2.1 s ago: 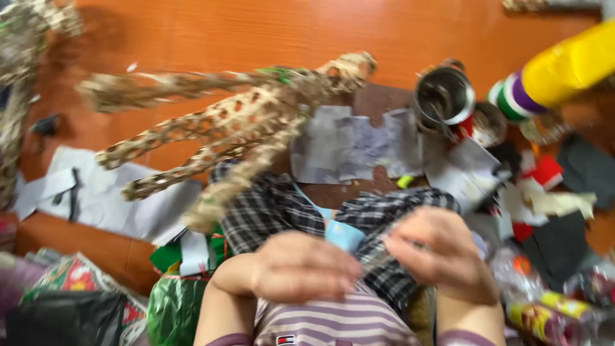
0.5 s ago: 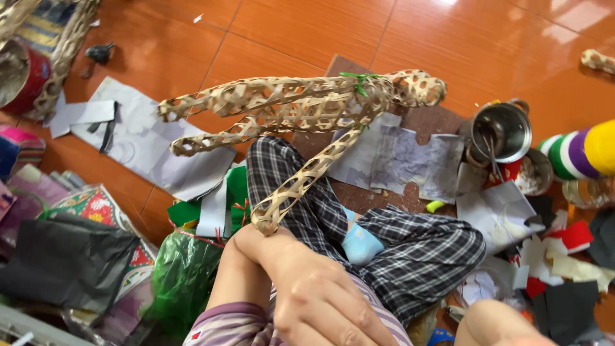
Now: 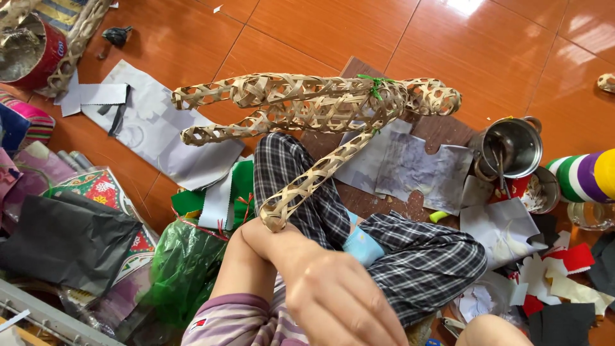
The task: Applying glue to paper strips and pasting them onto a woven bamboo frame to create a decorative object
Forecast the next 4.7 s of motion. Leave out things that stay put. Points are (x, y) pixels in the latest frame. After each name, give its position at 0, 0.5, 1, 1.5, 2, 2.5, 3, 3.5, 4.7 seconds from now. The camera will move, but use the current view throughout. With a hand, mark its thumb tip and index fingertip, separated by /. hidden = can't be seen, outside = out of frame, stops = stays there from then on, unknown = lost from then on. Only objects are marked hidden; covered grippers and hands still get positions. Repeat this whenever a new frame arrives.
woven bamboo horse frame: (322, 106) (322, 106) (322, 106) (322, 106) (348, 101) (331, 80) (328, 98) (329, 103) (316, 92)
thin bamboo strip: hidden hidden hidden hidden (412, 212) (379, 198) (360, 137) (336, 62) (330, 87)
left hand: outside (399, 248)/(399, 236) (361, 238)/(369, 219) (343, 153)/(332, 134) (301, 98)/(294, 95) (319, 100)/(316, 74) (320, 115)/(321, 99) (317, 126)/(318, 119) (318, 118)/(316, 103)

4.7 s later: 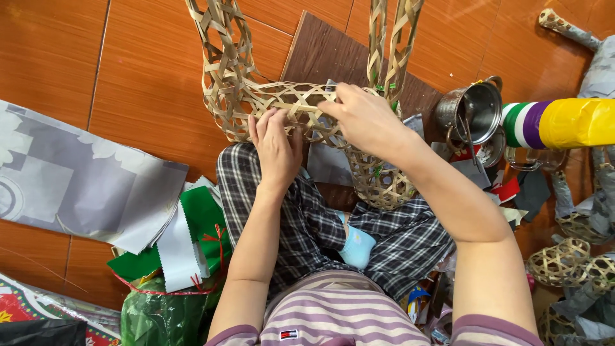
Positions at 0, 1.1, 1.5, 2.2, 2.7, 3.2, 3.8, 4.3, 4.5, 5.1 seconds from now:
woven bamboo horse frame: (298, 108) (303, 105) (304, 103) (326, 105) (323, 106) (346, 115) (348, 119) (352, 117) (348, 119) (325, 113)
thin bamboo strip: (312, 93) (306, 108) (307, 107) (309, 113) (305, 112) (328, 117) (348, 115) (347, 112) (346, 115) (325, 108)
left hand: (295, 129)/(291, 111) (293, 117)/(286, 105) (294, 114)/(287, 114) (297, 113)/(294, 117) (301, 112)/(297, 117) (303, 114)/(302, 110) (350, 111)/(348, 107) (341, 111)/(339, 107) (342, 112)/(342, 109) (301, 106)/(300, 103)
right hand: (340, 109)/(324, 108) (330, 107)/(322, 110) (323, 114)/(320, 111) (327, 105)/(327, 111) (320, 102)/(321, 106) (349, 130)/(346, 122) (345, 116)/(339, 119) (346, 116)/(344, 116) (344, 116)/(340, 116) (343, 117)/(337, 121)

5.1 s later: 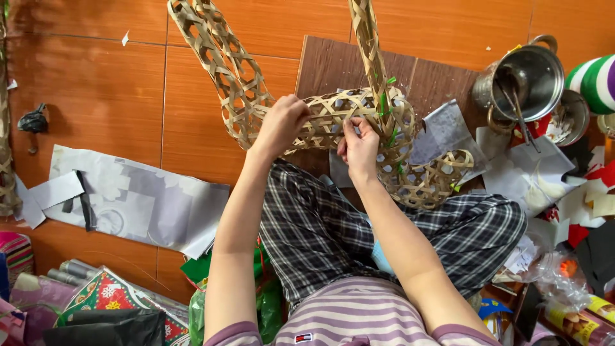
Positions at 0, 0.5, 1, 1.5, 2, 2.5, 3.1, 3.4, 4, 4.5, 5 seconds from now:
woven bamboo horse frame: (317, 120) (326, 120) (324, 127) (294, 150) (297, 131) (315, 106) (336, 132) (339, 131) (300, 123) (322, 127) (357, 141)
notched gray paper piece: (440, 136) (440, 136) (440, 136) (440, 136) (440, 136) (440, 136) (456, 159) (447, 156) (461, 139) (555, 160) (496, 162)
left hand: (308, 119)/(306, 116) (319, 119)/(316, 115) (380, 109)/(374, 78) (360, 139)/(353, 137) (276, 139)/(275, 132) (309, 134)/(312, 135) (363, 144)/(362, 140) (370, 144)/(367, 137) (326, 121)/(318, 126) (350, 140)/(340, 140) (398, 174)/(394, 162)
right hand: (347, 120)/(343, 125) (345, 122)/(340, 126) (333, 142)/(328, 130) (327, 163)/(327, 166) (387, 219)/(376, 205) (447, 155)/(461, 154) (485, 158)/(484, 159) (482, 155)/(481, 157) (493, 142)/(498, 132) (580, 167)/(595, 153) (423, 200)/(421, 187)

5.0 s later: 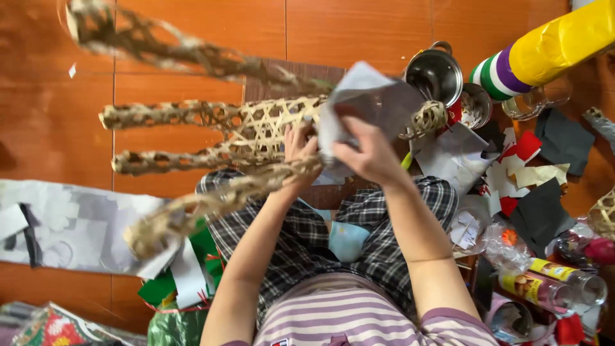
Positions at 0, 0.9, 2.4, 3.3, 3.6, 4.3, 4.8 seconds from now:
woven bamboo horse frame: (283, 125) (276, 127) (291, 121) (289, 104) (294, 103) (290, 108) (293, 125)
notched gray paper piece: (370, 106) (314, 125) (331, 113) (326, 102) (327, 88) (324, 93) (333, 122)
left hand: (325, 151)/(319, 140) (291, 114)/(282, 118) (310, 84)/(308, 71) (312, 78)/(309, 96) (310, 92)/(309, 73) (336, 161)/(326, 138) (343, 119)/(330, 111)
right hand: (328, 152)/(326, 143) (326, 138)/(321, 125) (326, 143)/(323, 98) (329, 122)/(334, 84) (327, 102)/(346, 55) (329, 102)/(349, 65) (348, 129)/(355, 99)

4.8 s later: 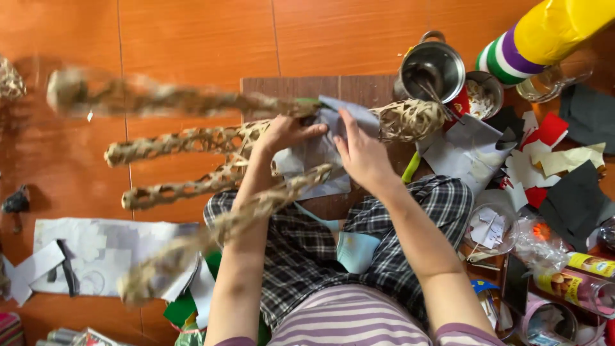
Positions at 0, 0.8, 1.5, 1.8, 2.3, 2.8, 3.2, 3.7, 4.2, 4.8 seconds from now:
woven bamboo horse frame: (283, 142) (290, 156) (293, 160) (293, 163) (289, 151) (262, 157) (255, 169) (266, 172) (268, 175) (263, 164)
notched gray paper piece: (322, 135) (335, 163) (333, 163) (333, 169) (324, 149) (275, 136) (265, 154) (276, 156) (277, 154) (269, 141)
left hand: (334, 129)/(322, 122) (342, 157)/(337, 142) (343, 158)/(338, 112) (342, 157)/(346, 128) (323, 130)/(328, 110) (212, 139)/(232, 93) (198, 165)/(214, 119) (211, 176)/(224, 130) (215, 178)/(227, 133) (204, 156)/(203, 120)
right hand: (336, 140)/(339, 110) (370, 140)/(369, 145) (356, 133)/(363, 122) (352, 138)/(336, 136) (402, 114)/(385, 112) (387, 185)/(381, 155) (363, 203)/(359, 190) (346, 197)/(361, 198) (341, 197)/(341, 191) (355, 215)/(337, 177)

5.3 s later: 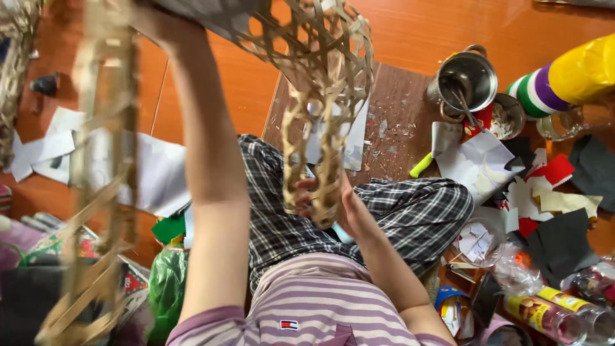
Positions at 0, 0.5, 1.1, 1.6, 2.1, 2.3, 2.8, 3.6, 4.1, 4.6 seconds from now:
woven bamboo horse frame: (269, 24) (303, 89) (270, 14) stops
notched gray paper piece: (211, 14) (269, 71) (239, 4) stops
pair of glue sticks: (465, 109) (465, 109) (465, 109) (465, 109) (493, 91) (479, 105) (461, 135) (441, 112) (368, 116) (332, 155)
rectangular gray patterned paper sheet: (341, 135) (341, 135) (341, 135) (341, 135) (341, 135) (341, 135) (341, 135) (346, 127) (349, 121) (351, 117)
left hand: (237, 62)/(232, 60) (231, 70)/(237, 75) (237, 79)/(245, 84) (315, 156)/(317, 154) (327, 150)/(314, 146) (321, 146)/(312, 143) (315, 150)/(312, 147) (323, 140)/(320, 138) (323, 139)/(321, 139) (325, 135)/(325, 143)
right hand: (346, 191)/(320, 152) (344, 167)/(330, 156) (308, 101)/(314, 95) (461, 119)/(462, 119) (504, 108)/(504, 112) (482, 113)/(477, 118) (457, 158)/(449, 154) (430, 143)/(425, 137) (369, 153)/(371, 137) (340, 194)/(341, 172)

